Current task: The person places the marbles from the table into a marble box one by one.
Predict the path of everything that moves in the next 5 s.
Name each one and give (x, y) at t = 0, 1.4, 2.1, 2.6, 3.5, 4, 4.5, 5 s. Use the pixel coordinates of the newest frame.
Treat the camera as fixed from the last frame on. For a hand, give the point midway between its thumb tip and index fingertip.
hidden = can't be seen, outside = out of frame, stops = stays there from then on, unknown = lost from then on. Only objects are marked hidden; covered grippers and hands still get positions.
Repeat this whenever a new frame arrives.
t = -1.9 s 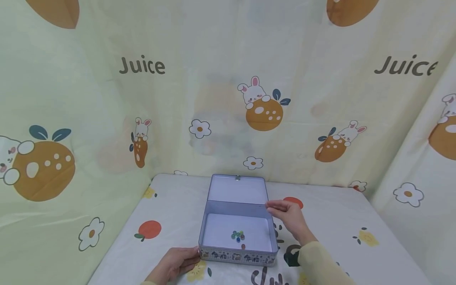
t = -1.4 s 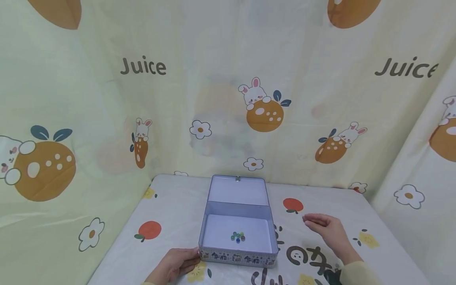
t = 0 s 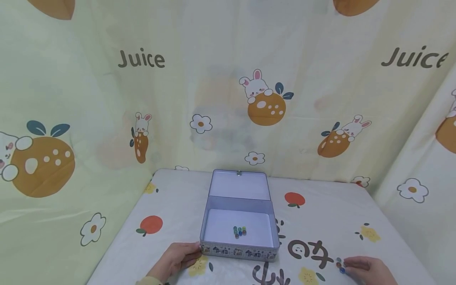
dark blue marble: (348, 271) (277, 219) (232, 227) stops
clear greenish marble: (338, 260) (338, 260) (338, 260) (338, 260) (338, 260) (338, 260) (339, 259) (339, 246)
right hand: (346, 264) (283, 213) (265, 211) (270, 212) (340, 236) (338, 251) (339, 254) (340, 239)

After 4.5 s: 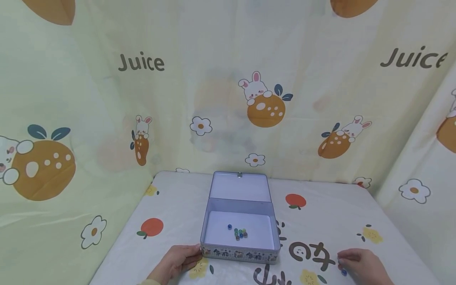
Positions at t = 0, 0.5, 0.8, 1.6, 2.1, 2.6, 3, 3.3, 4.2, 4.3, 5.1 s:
clear greenish marble: (341, 261) (340, 248) (324, 235) (234, 240) stops
orange marble: (341, 267) (341, 267) (341, 267) (341, 267) (341, 267) (341, 267) (341, 267) (341, 267) (340, 266) (340, 265) (310, 233)
right hand: (341, 256) (341, 241) (327, 228) (273, 209) (273, 210) (301, 215) (336, 229) (339, 245) (340, 260) (340, 259) (313, 225)

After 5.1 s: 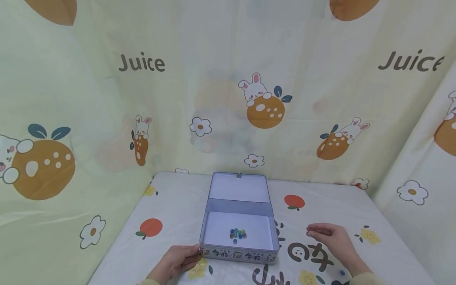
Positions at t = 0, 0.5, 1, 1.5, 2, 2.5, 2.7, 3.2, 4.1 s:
orange marble: (309, 234) (262, 219) (236, 237) stops
blue marble: (342, 272) (342, 272) (342, 272) (342, 272) (342, 272) (342, 272) (342, 272) (343, 273) (310, 236)
right hand: (312, 226) (269, 212) (263, 211) (264, 211) (291, 212) (329, 229) (334, 243) (344, 270) (314, 231)

